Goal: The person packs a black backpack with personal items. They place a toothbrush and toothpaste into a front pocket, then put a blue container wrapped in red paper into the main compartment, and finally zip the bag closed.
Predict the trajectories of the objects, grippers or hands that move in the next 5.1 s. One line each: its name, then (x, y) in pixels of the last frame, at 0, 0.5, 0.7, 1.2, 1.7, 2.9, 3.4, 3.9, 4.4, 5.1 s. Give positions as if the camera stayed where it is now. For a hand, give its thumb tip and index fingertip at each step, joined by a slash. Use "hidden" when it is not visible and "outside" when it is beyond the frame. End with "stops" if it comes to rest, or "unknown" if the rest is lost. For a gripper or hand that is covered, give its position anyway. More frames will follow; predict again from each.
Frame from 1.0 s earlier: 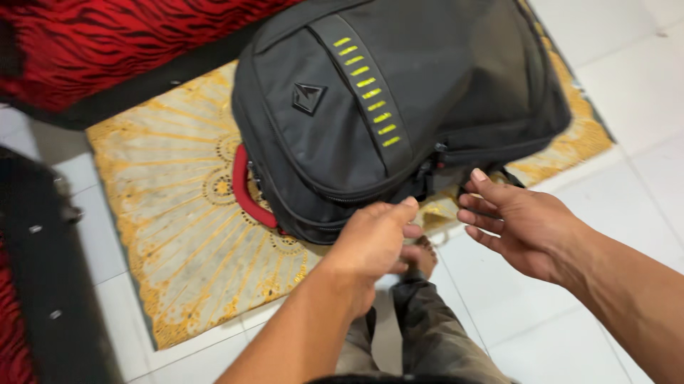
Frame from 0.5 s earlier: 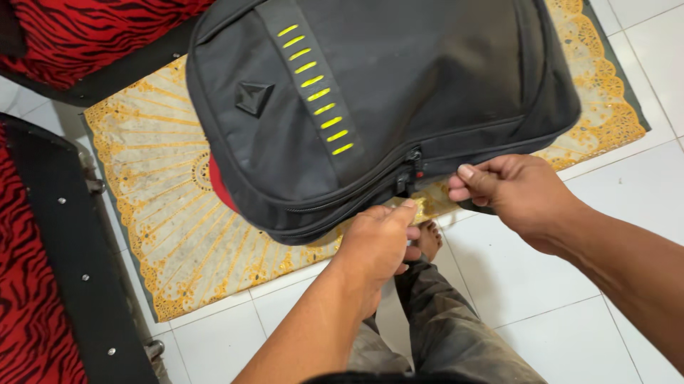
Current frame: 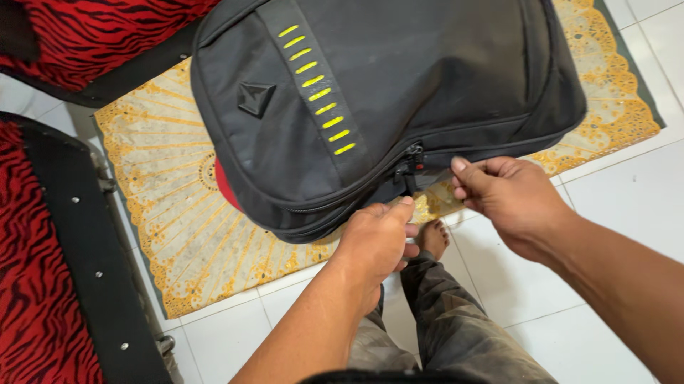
black backpack with red handle: (379, 101) (378, 100) (388, 97) (364, 107) stops
left hand: (407, 202)/(413, 219) (395, 205)/(401, 223) (385, 207)/(393, 222) (375, 215)/(383, 232) (366, 221)/(376, 238) (155, 109)/(222, 129) (128, 121)/(187, 136) (158, 204)/(205, 213) (207, 304)/(240, 306) (117, 324)/(142, 332)
right hand: (458, 162)/(453, 184) (431, 151)/(424, 183) (433, 152)/(430, 169) (446, 185)/(438, 212) (464, 215)/(469, 222) (394, 96)/(373, 145) (398, 127)/(372, 178) (399, 216)/(384, 248) (413, 296)/(396, 317) (260, 349)/(263, 358)

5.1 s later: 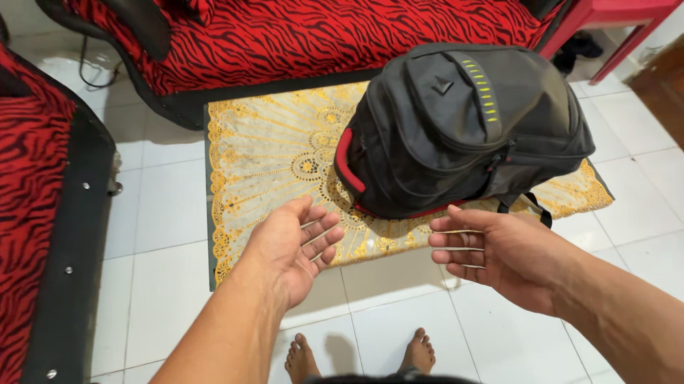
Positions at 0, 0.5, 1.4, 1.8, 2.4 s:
black backpack with red handle: (462, 128) (462, 128) (462, 128) (453, 127) (443, 136)
left hand: (304, 198)/(318, 212) (294, 188)/(304, 200) (335, 148)/(339, 161) (342, 156)/(334, 173) (345, 163)/(346, 167)
right hand: (453, 201)/(436, 226) (414, 199)/(399, 223) (448, 156)/(430, 175) (454, 159)/(438, 182) (441, 174)/(436, 183)

